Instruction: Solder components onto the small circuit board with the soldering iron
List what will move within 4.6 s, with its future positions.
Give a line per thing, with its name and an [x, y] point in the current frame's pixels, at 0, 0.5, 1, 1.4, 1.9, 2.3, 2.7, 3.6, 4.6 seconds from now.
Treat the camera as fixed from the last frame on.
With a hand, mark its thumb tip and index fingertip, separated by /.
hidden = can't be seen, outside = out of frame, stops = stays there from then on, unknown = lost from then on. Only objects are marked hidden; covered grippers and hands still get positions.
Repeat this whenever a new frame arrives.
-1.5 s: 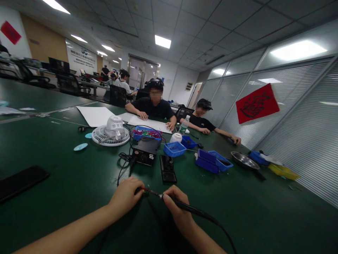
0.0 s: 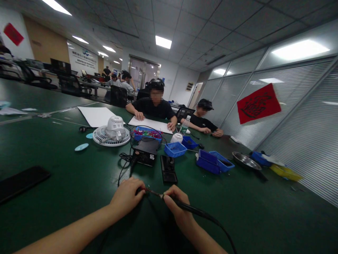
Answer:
black soldering iron: [176, 202] [177, 200] [181, 198] [178, 200] [177, 199] [177, 198] [177, 198] [179, 199] [174, 209]
right hand: [165, 195]/[167, 202] [167, 192]/[167, 201] [171, 188]/[171, 198] [167, 190]/[168, 199] [165, 192]/[167, 198] [166, 192]/[168, 194] [167, 192]/[168, 196] [170, 189]/[170, 198] [164, 202]/[164, 207]

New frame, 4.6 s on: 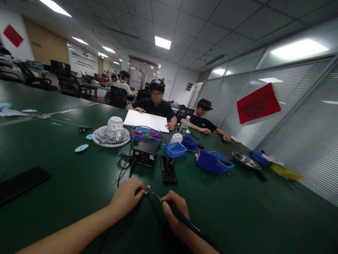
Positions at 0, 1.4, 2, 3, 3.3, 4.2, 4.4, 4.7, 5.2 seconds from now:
right hand: [164, 203]/[163, 208] [164, 207]/[162, 212] [163, 205]/[162, 211] [165, 202]/[164, 207] [166, 201]/[164, 206] [166, 197]/[165, 204] [167, 196]/[166, 204] [168, 198]/[166, 205] [167, 200]/[166, 208]

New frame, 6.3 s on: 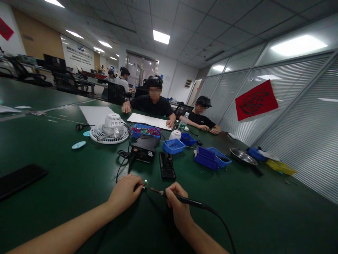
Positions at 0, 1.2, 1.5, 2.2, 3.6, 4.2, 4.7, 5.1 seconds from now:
right hand: [166, 188]/[168, 195] [163, 195]/[164, 203] [165, 193]/[165, 201] [166, 192]/[166, 200] [162, 194]/[164, 195] [165, 188]/[167, 194] stops

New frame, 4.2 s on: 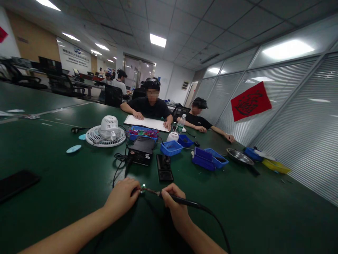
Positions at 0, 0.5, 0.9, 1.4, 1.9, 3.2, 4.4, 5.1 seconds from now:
black soldering iron: [172, 198] [172, 200] [174, 201] [168, 208] [168, 206] [170, 205] stops
right hand: [162, 191]/[164, 196] [162, 193]/[164, 199] [164, 192]/[165, 198] [159, 202]/[159, 206] [159, 200]/[160, 205] [161, 197]/[161, 206] [162, 198]/[161, 207] [163, 194]/[163, 204]

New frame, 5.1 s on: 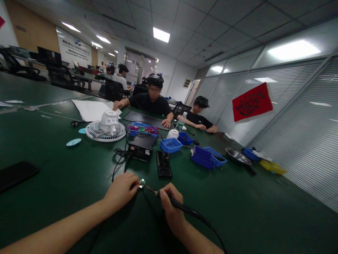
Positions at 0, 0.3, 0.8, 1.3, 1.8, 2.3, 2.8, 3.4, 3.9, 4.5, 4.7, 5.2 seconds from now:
black soldering iron: [170, 200] [170, 199] [169, 198] [170, 197] [170, 198] [170, 194] [172, 188] [174, 188] [174, 194] [169, 199] stops
right hand: [162, 189]/[162, 199] [164, 188]/[162, 198] [162, 189]/[161, 198] [161, 188]/[162, 197] [161, 189]/[162, 199] [160, 187]/[161, 191] [164, 183]/[163, 181] [169, 178]/[166, 187] [167, 183]/[163, 191] [162, 190]/[158, 196] [162, 190]/[159, 196] [162, 187]/[160, 196]

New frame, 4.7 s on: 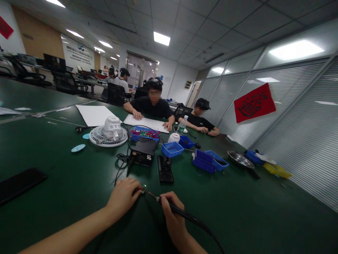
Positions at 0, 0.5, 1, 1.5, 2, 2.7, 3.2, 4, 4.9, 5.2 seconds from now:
black soldering iron: [170, 205] [172, 204] [171, 207] [172, 207] [172, 208] [171, 207] [172, 198] [170, 201] stops
right hand: [164, 196]/[161, 203] [164, 194]/[162, 203] [163, 200]/[160, 204] [164, 200]/[162, 203] [164, 200]/[161, 204] [164, 199]/[162, 202] [166, 187]/[163, 194] [162, 193]/[161, 201] [161, 192]/[162, 202] [160, 195]/[161, 204]

